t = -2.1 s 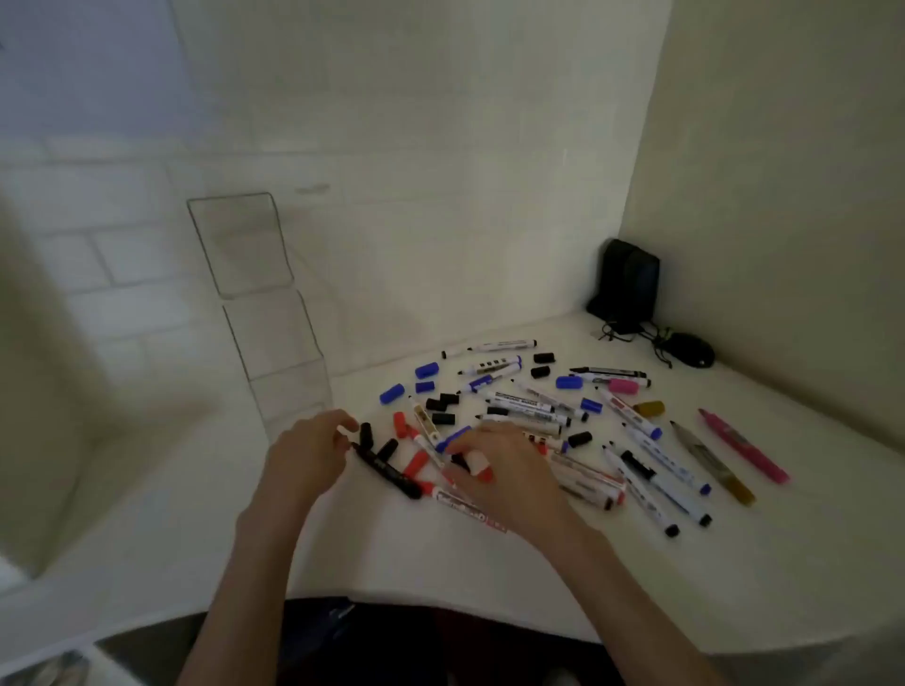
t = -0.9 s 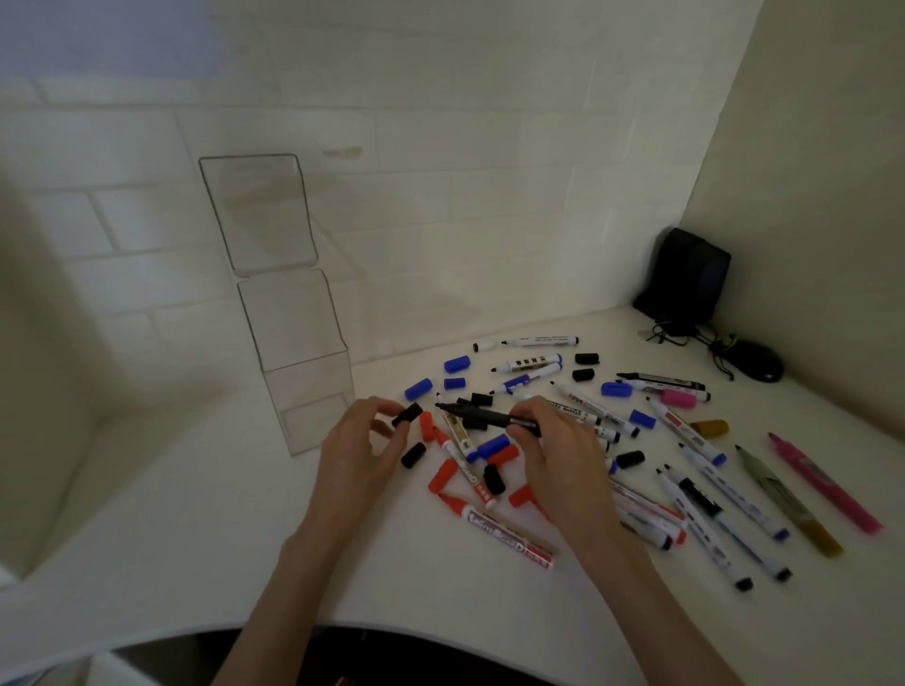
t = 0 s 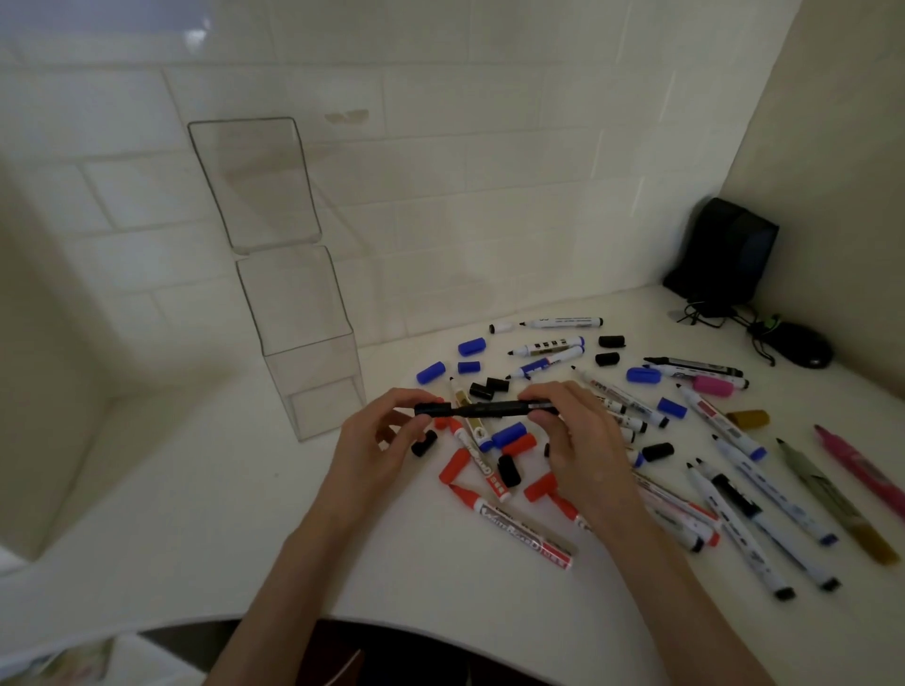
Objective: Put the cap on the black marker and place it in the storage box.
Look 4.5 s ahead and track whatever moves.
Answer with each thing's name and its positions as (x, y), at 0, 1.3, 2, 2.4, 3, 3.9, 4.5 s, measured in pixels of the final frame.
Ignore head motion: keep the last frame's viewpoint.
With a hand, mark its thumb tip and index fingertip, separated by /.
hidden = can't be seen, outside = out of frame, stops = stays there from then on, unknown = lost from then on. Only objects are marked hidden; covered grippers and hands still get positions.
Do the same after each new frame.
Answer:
black marker: (495, 409) (457, 437) (473, 407) (455, 376) (284, 316) (282, 370) (281, 363)
black marker cap: (431, 409) (408, 442) (432, 401) (419, 338) (271, 269) (260, 319) (265, 322)
left hand: (422, 417)/(435, 400) (419, 364)/(482, 378) (420, 354)/(469, 378) (436, 365)/(428, 334) (287, 290)/(272, 252) (268, 308)/(262, 287) (439, 431)/(440, 413)
right hand: (535, 413)/(524, 395) (494, 440)/(476, 424) (501, 419)/(492, 406) (478, 416)/(479, 367) (491, 412)/(496, 373) (499, 417)/(502, 382) (534, 427)/(532, 418)

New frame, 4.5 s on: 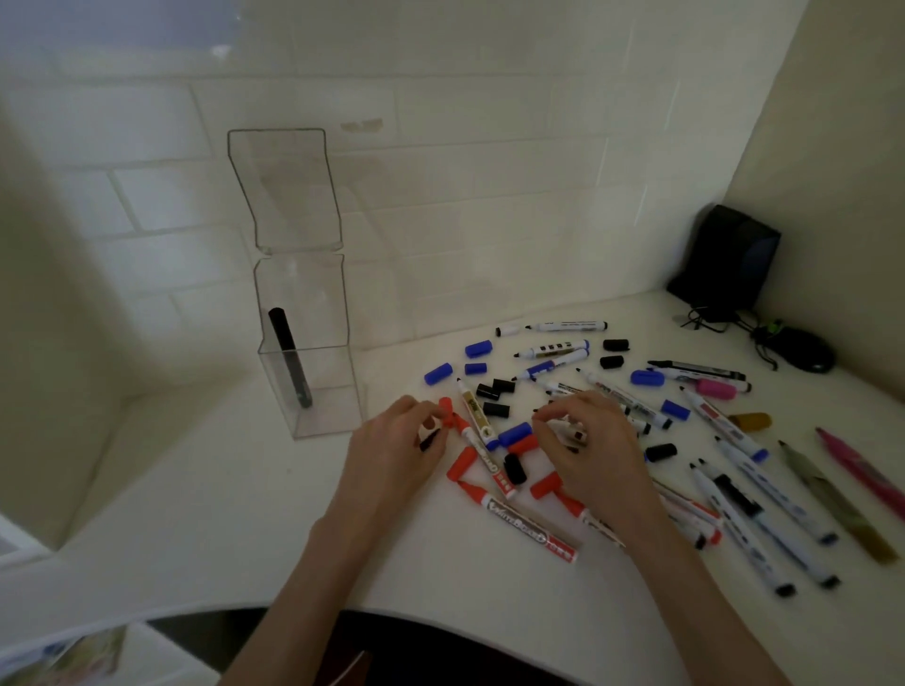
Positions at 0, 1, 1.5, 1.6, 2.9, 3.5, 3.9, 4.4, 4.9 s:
white marker with pale print: (683, 529) (634, 481) (603, 444) (596, 440) (568, 448) (544, 459) (544, 443) (468, 354) (292, 362)
black marker cap: (428, 438) (491, 409) (504, 424) (503, 426) (511, 441) (495, 460) (492, 441) (397, 316) (271, 303)
left hand: (446, 430)/(447, 413) (499, 414)/(503, 394) (508, 436)/(511, 413) (508, 437)/(509, 414) (516, 451)/(527, 426) (495, 376)/(566, 401) (510, 364)/(538, 378) (422, 334)/(396, 304) (284, 311)/(271, 290)
right hand: (539, 427)/(537, 418) (625, 499)/(632, 486) (615, 457)/(597, 438) (611, 453)/(591, 435) (586, 454)/(567, 435) (571, 463)/(544, 441) (565, 448)/(547, 433) (567, 443)/(586, 384) (569, 429)/(579, 387)

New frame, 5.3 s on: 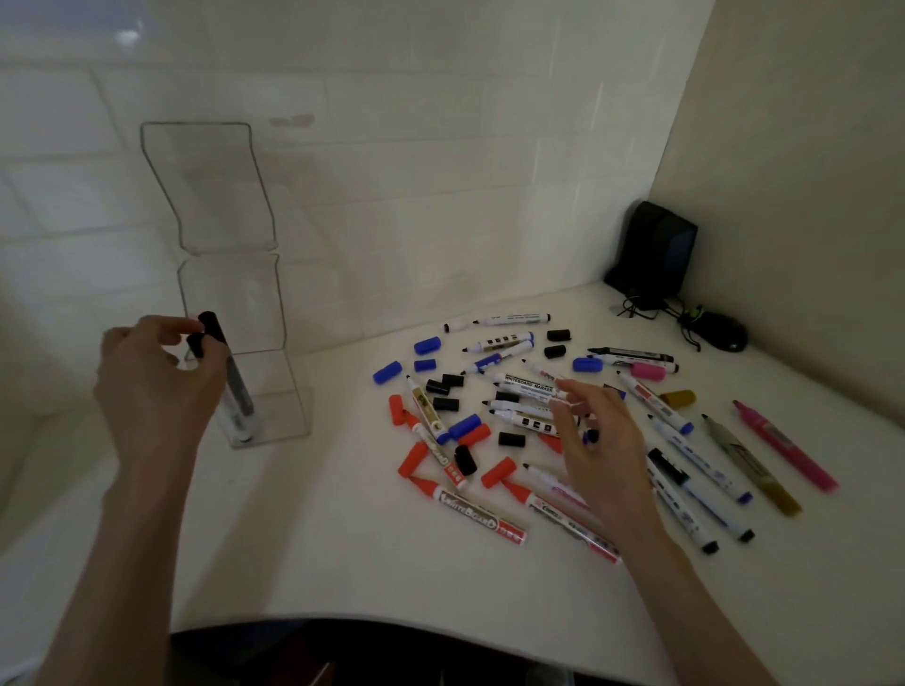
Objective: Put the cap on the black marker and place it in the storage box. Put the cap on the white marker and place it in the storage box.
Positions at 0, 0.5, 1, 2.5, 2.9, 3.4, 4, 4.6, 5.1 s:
white marker with pale print: (229, 405) (259, 394) stops
black marker cap: (197, 344) (285, 336) stops
white marker with black print: (682, 509) (682, 509) (667, 467) (559, 415) (551, 425) (513, 450) (530, 414) (203, 312) (278, 391)
black marker cap: (465, 460) (465, 460) hidden (489, 404) (498, 415) (466, 449) (477, 400) (165, 262) (275, 331)
left hand: (212, 336)/(196, 325) (243, 345)/(250, 310) (526, 424)/(527, 410) (491, 414)/(497, 389) (502, 425)/(510, 397) (456, 351)/(520, 377) (490, 383)/(498, 384) (182, 260)/(144, 256) (226, 316)/(238, 307)
right hand: (559, 402)/(563, 378) (657, 441)/(657, 423) (669, 487)/(680, 482) (582, 418)/(571, 400) (565, 429)/(554, 408) (538, 444)/(520, 423) (546, 417)/(535, 394) (618, 392)/(606, 376) (620, 398)/(609, 387)

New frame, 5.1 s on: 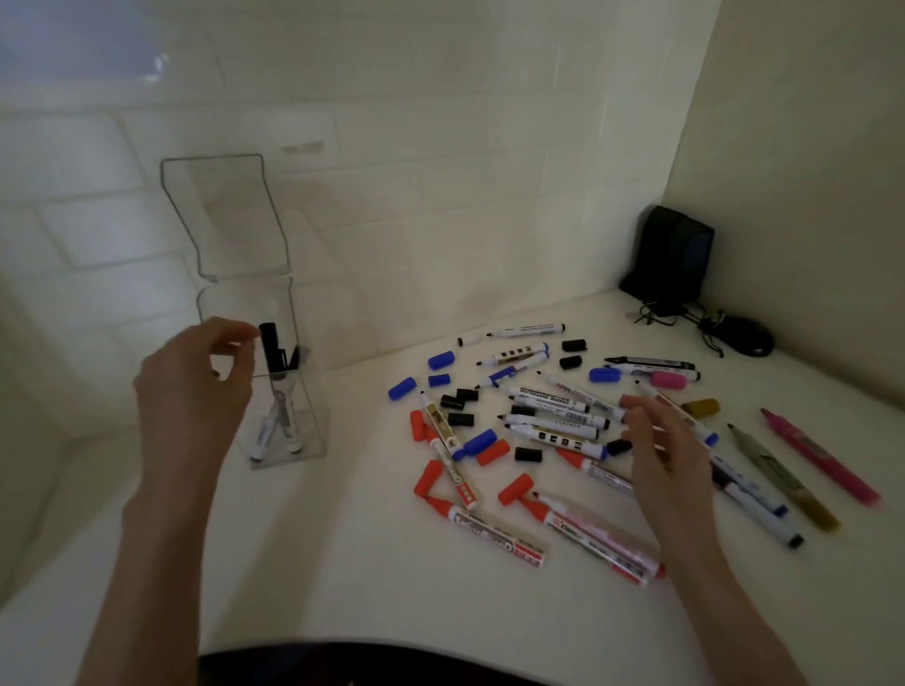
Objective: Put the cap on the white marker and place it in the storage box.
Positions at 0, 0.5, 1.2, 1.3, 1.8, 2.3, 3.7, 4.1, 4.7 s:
white marker with black label: (756, 509) (708, 463) (715, 417) (691, 405) (548, 417) (546, 431) (497, 433) (412, 383) (251, 395)
black marker cap: (618, 447) (618, 447) (606, 396) (562, 398) (472, 419) (474, 427) (450, 430) (345, 358) (230, 336)
left hand: (240, 341)/(252, 331) (515, 407)/(544, 397) (624, 402)/(626, 389) (574, 400)/(585, 383) (478, 431)/(473, 410) (478, 437)/(477, 415) (435, 369)/(471, 397) (373, 374)/(349, 345) (242, 350)/(230, 318)
right hand: (638, 411)/(626, 398) (717, 471)/(721, 456) (722, 441)/(720, 435) (693, 417)/(684, 408) (569, 420)/(552, 404) (564, 432)/(550, 416) (518, 440)/(505, 418) (462, 435)/(472, 379) (479, 441)/(478, 399)

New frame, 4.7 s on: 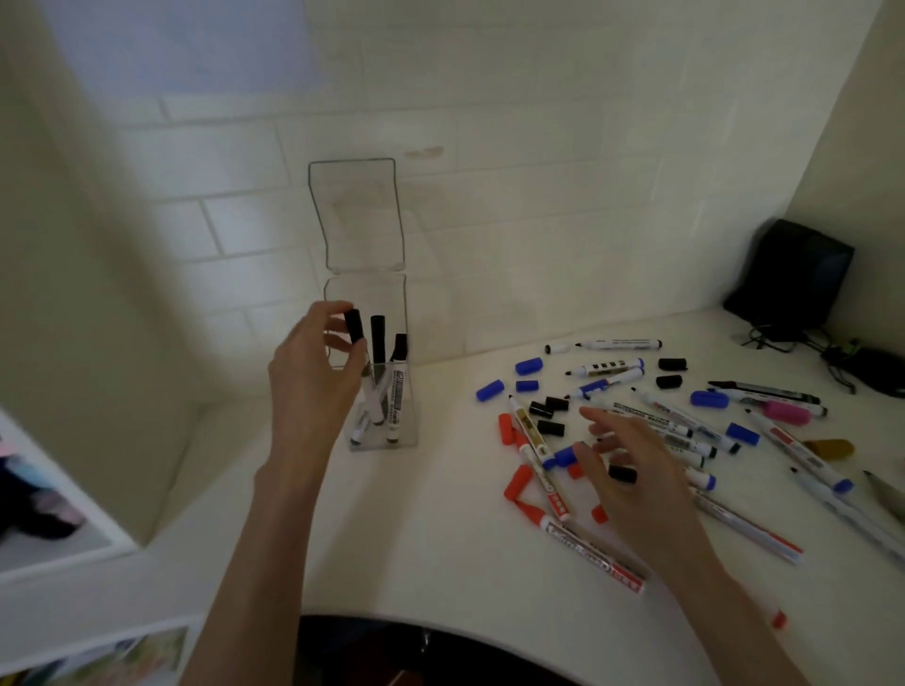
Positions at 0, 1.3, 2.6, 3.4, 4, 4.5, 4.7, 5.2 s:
white marker with black label: (368, 382) (387, 399) stops
black marker cap: (353, 325) (397, 347) stops
white marker with gold label and blue end: hidden (647, 445) (657, 435) (647, 441) (660, 442) (693, 432) (691, 435) (685, 464)
black marker cap: (550, 427) (553, 428) (592, 424) (587, 424) (594, 430) (556, 427) stops
left hand: (362, 339)/(356, 309) (558, 416)/(554, 399) (591, 431)/(601, 408) (591, 431)/(605, 406) (602, 440)/(617, 415) (571, 429)/(574, 415) (566, 430)/(573, 414) (513, 397)/(533, 387)
right hand: (579, 452)/(580, 410) (701, 457)/(696, 445) (702, 442)/(691, 425) (693, 447)/(679, 426) (701, 454)/(682, 427) (738, 442)/(727, 431) (733, 443)/(724, 431) (717, 469)/(709, 450)

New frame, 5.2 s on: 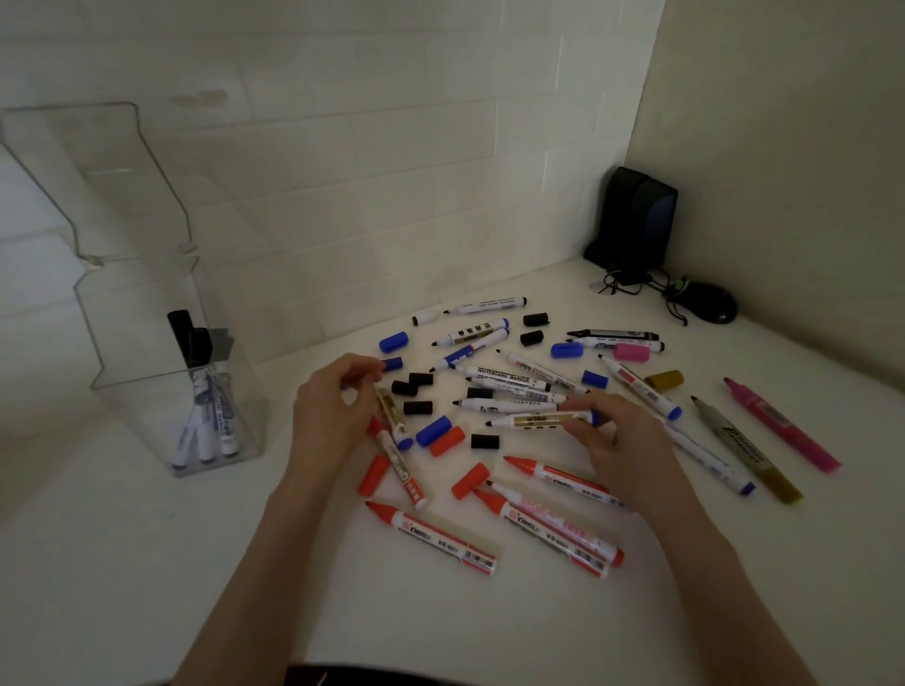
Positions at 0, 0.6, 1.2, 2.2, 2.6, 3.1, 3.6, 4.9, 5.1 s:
white marker with gold label and blue end: (544, 419) (523, 419) stops
black marker cap: (485, 441) (485, 441) (484, 405) (414, 364) (361, 350) (367, 350) (392, 352) (438, 401) (425, 385)
white marker with black lettering: (516, 395) (516, 395) (516, 395) (516, 395) (516, 395) (516, 395) (512, 392) (495, 395) (486, 387)
left hand: (366, 381)/(385, 367) (462, 421)/(466, 400) (484, 414)/(490, 389) (415, 369)/(418, 354) (362, 357)/(360, 335) (372, 358)/(371, 341) (389, 359)/(394, 342) (423, 405)/(438, 393) (406, 352)/(430, 361)
right hand: (568, 420)/(561, 402) (541, 426)/(537, 413) (682, 426)/(686, 410) (627, 363)/(618, 348) (503, 371)/(496, 362) (538, 392)/(536, 387) (533, 394)/(534, 385) (530, 385)/(502, 365) (516, 381)/(494, 362)

